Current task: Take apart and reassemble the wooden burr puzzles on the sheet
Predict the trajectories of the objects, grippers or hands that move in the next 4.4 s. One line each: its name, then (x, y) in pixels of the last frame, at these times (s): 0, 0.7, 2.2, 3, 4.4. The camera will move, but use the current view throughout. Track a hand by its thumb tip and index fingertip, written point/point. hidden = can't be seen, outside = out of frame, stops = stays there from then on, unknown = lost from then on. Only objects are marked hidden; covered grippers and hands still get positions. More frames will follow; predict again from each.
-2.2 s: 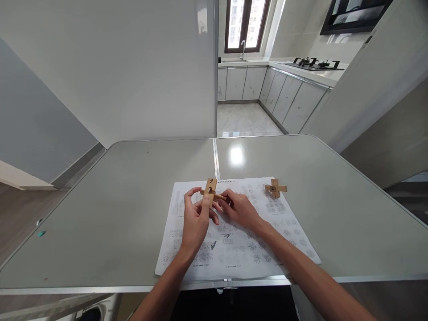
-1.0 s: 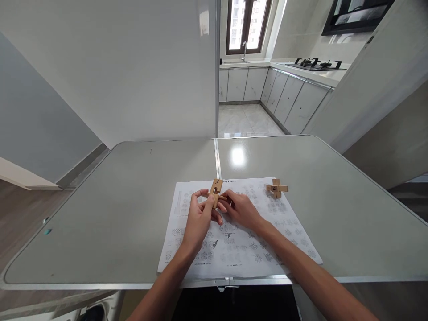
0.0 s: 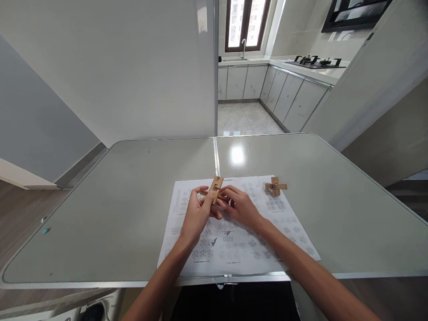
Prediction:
flat-slat wooden cross puzzle: (215, 189) (219, 185) (210, 197) (218, 199) (221, 190)
left hand: (216, 189)/(210, 189) (193, 188)/(195, 198) (219, 203)/(202, 176) (225, 217)/(217, 184) (216, 198)/(221, 205)
right hand: (220, 200)/(218, 202) (226, 185)/(227, 193) (234, 181)/(232, 188) (217, 203)/(213, 200) (226, 187)/(218, 187)

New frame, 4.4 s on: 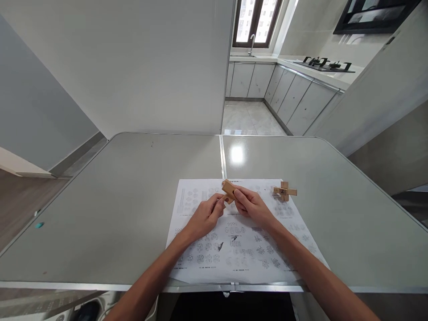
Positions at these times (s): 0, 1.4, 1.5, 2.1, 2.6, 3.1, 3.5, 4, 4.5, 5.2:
flat-slat wooden cross puzzle: (229, 192) (231, 185) (230, 185) (231, 186) (228, 189) (228, 190) (228, 189) (227, 188) (211, 182) (212, 189)
left hand: (224, 200)/(228, 207) (223, 194)/(225, 202) (223, 194)/(224, 202) (222, 194)/(226, 202) (223, 194)/(223, 204) (223, 194)/(225, 203) (223, 194)/(224, 204) (221, 192)/(222, 202) (214, 187)/(216, 192) (220, 195)/(216, 195)
right hand: (236, 189)/(225, 188) (239, 184)/(226, 182) (239, 185)/(226, 182) (240, 187)/(228, 185) (229, 198)/(218, 193) (228, 200)/(219, 200) (228, 199)/(225, 207) (229, 196)/(220, 199) (235, 191)/(235, 187) (232, 195)/(232, 193)

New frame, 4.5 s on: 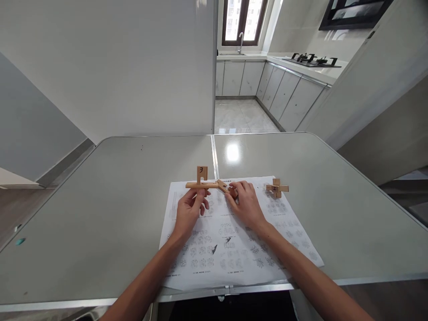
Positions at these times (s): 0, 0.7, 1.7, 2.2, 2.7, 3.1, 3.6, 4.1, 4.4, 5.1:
flat-slat wooden cross puzzle: (203, 185) (204, 191) (211, 193) (213, 196) (218, 202) (219, 200) (220, 204) (220, 204) (221, 202) (220, 197)
left hand: (205, 189)/(208, 195) (211, 197)/(208, 197) (218, 201)/(212, 197) (220, 200)/(212, 192) (225, 214)/(214, 190) (225, 213)/(214, 188) (224, 216)/(213, 188) (226, 214)/(215, 189) (225, 211)/(211, 196) (225, 206)/(216, 204)
right hand: (228, 192)/(228, 187) (225, 196)/(225, 194) (229, 203)/(219, 177) (220, 206)/(216, 181) (214, 217)/(211, 193) (217, 211)/(215, 194) (216, 218)/(214, 197) (217, 217)/(215, 197) (218, 214)/(216, 196) (219, 208)/(216, 193)

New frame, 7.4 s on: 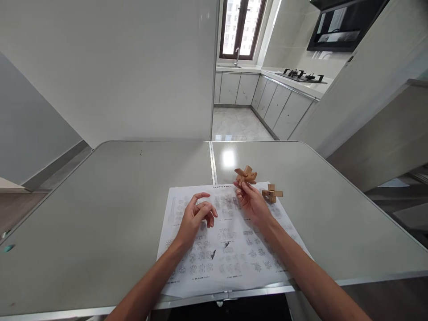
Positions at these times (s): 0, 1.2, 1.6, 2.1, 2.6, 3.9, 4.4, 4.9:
flat-slat wooden cross puzzle: (245, 177) (258, 178) stops
light square-bar wooden burr puzzle: (272, 193) (272, 193) (272, 193) (272, 193) (270, 194) (217, 202) (219, 194) (218, 203)
left hand: (212, 203)/(210, 198) (215, 205)/(213, 200) (215, 205)/(213, 200) (216, 205)/(214, 201) (217, 206)/(215, 204) (212, 199)/(214, 199) (216, 200)/(211, 200) (222, 211)/(221, 194)
right hand: (241, 181)/(240, 182) (229, 190)/(228, 194) (230, 189)/(230, 194) (234, 184)/(240, 201) (267, 191)/(266, 197) (214, 210)/(220, 216) (222, 198)/(215, 201) (225, 203)/(226, 217)

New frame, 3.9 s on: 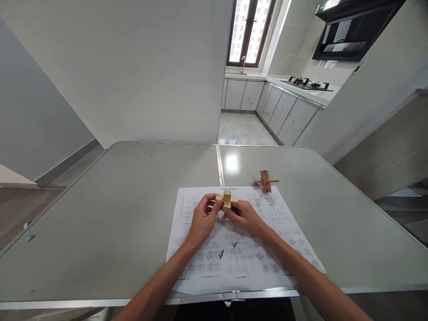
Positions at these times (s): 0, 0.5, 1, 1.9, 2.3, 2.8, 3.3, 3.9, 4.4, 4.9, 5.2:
left hand: (221, 199)/(223, 199) (225, 200)/(219, 200) (232, 210)/(230, 194) (231, 209)/(228, 195) (234, 213)/(229, 198) (233, 211)/(227, 197) (236, 220)/(234, 202) (233, 211)/(221, 191) (235, 213)/(224, 196) (231, 209)/(220, 191) (229, 208)/(217, 190)
right hand: (223, 210)/(228, 216) (231, 198)/(224, 201) (235, 203)/(235, 217) (229, 208)/(224, 214) (228, 213)/(226, 217) (228, 208)/(224, 214) (230, 219)/(237, 227) (232, 199)/(225, 197) (232, 202)/(230, 203) (230, 206)/(227, 202) (232, 200)/(225, 192)

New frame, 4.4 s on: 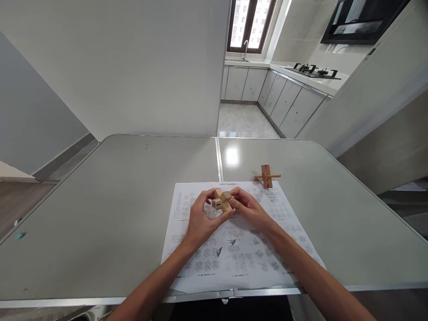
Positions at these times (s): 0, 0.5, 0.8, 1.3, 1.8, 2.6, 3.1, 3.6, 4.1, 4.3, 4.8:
left hand: (233, 210)/(222, 193) (229, 207)/(218, 188) (227, 205)/(215, 187) (227, 209)/(223, 190) (225, 212)/(224, 192) (231, 210)/(222, 190) (226, 206)/(218, 186) (228, 208)/(220, 185) (229, 208)/(223, 185) (229, 209)/(222, 184) (227, 206)/(217, 182)
right hand: (231, 199)/(228, 200) (228, 203)/(225, 198) (230, 197)/(223, 188) (223, 211)/(220, 194) (222, 215)/(220, 199) (228, 199)/(224, 197) (228, 202)/(226, 205) (230, 202)/(228, 205) (229, 203)/(228, 200) (232, 199)/(230, 195) (229, 197)/(229, 202)

